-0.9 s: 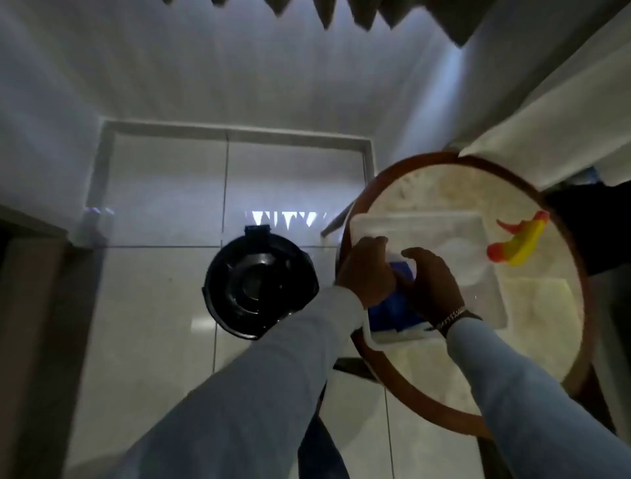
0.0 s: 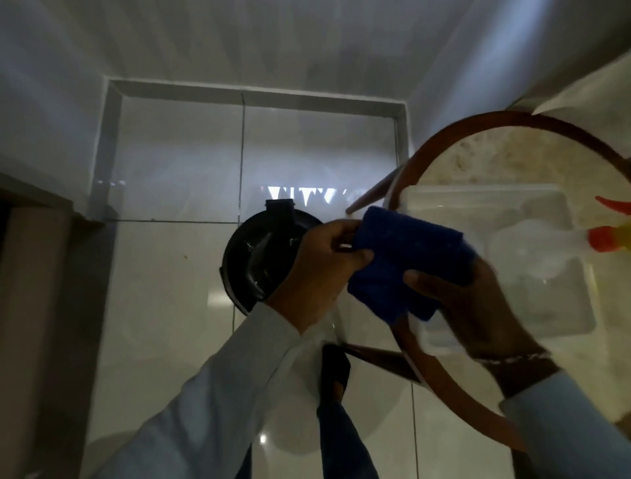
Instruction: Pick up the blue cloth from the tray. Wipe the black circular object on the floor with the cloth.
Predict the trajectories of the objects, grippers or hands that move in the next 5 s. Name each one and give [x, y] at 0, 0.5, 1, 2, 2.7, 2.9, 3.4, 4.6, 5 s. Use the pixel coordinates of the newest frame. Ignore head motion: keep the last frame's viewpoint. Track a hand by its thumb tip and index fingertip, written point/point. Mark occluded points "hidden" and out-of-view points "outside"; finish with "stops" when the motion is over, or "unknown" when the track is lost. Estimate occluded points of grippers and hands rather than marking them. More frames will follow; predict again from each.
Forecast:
blue cloth: [406, 262] [307, 223] [283, 246] [299, 243] [309, 243] [298, 291] [283, 258] [251, 245] [257, 249]
left hand: [370, 254]/[375, 228] [274, 282]/[246, 229] [269, 300]/[265, 232] [271, 299]/[267, 231] [270, 299]/[266, 231] [270, 299]/[265, 230] [256, 277]/[266, 230] [247, 262]/[239, 242] [258, 264]/[244, 243]
right hand: [411, 279]/[411, 237] [309, 231]/[311, 218] [268, 253]/[272, 225] [281, 248]/[293, 224] [301, 246]/[311, 229] [282, 299]/[302, 278] [262, 269]/[274, 246] [304, 254]/[313, 232] [303, 252]/[314, 230]

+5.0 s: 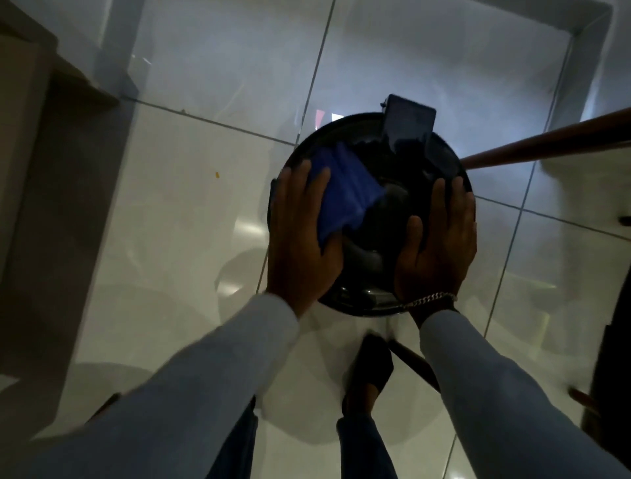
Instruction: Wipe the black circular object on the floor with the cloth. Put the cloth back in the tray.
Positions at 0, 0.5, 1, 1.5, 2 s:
blue cloth: [340, 192] [333, 241] [324, 235] [412, 253] hidden
left hand: [335, 220]/[320, 174] [343, 271]/[312, 236] [336, 265]/[296, 233] [394, 301]/[390, 225] unknown
right hand: [415, 218]/[447, 183] [417, 216]/[451, 185] [417, 212]/[450, 183] [498, 202]/[450, 204] unknown

